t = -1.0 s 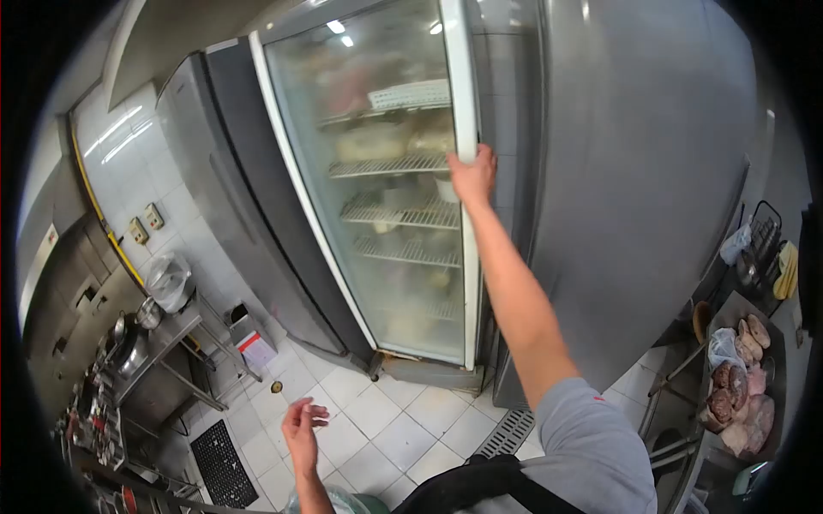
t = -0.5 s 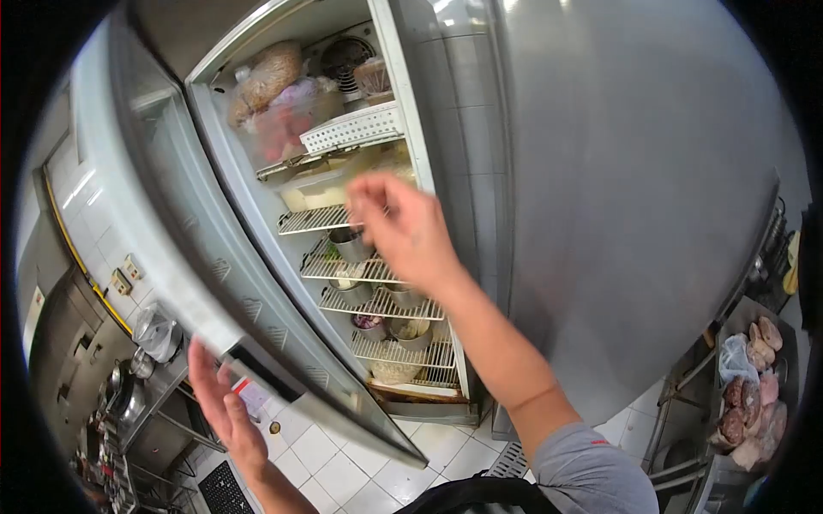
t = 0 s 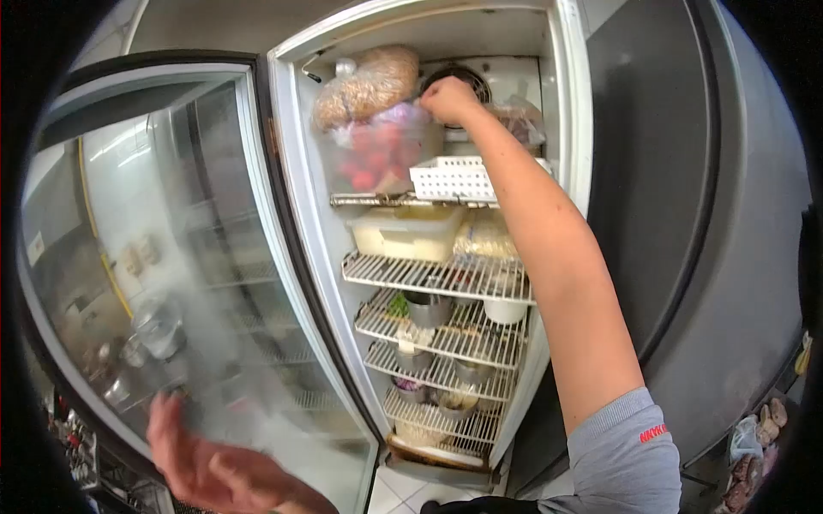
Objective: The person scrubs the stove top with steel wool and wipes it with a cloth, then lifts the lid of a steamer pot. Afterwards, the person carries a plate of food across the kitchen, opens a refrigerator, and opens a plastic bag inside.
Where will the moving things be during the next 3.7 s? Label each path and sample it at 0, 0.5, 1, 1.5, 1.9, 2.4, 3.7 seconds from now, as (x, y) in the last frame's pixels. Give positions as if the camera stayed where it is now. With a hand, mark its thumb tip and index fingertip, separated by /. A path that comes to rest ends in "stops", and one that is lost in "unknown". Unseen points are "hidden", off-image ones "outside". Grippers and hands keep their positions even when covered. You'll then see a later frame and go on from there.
glass refrigerator door: (186, 296) (197, 187) stops
knotted plastic bag of purple food: (399, 118) (399, 118) (398, 112) (446, 88) (461, 122) (464, 144) (463, 143)
left hand: (208, 443)/(158, 409) (373, 83)/(376, 58) (357, 70)/(358, 56) (370, 85)/(367, 66) (441, 107)/(439, 83) (457, 107)/(452, 108) (455, 75)/(456, 73)
right hand: (418, 105)/(424, 101) (397, 91)/(401, 87) (393, 100)/(404, 93) (460, 59)/(464, 54) (469, 92)/(464, 83) (471, 114)/(469, 102) (474, 102)/(485, 84)

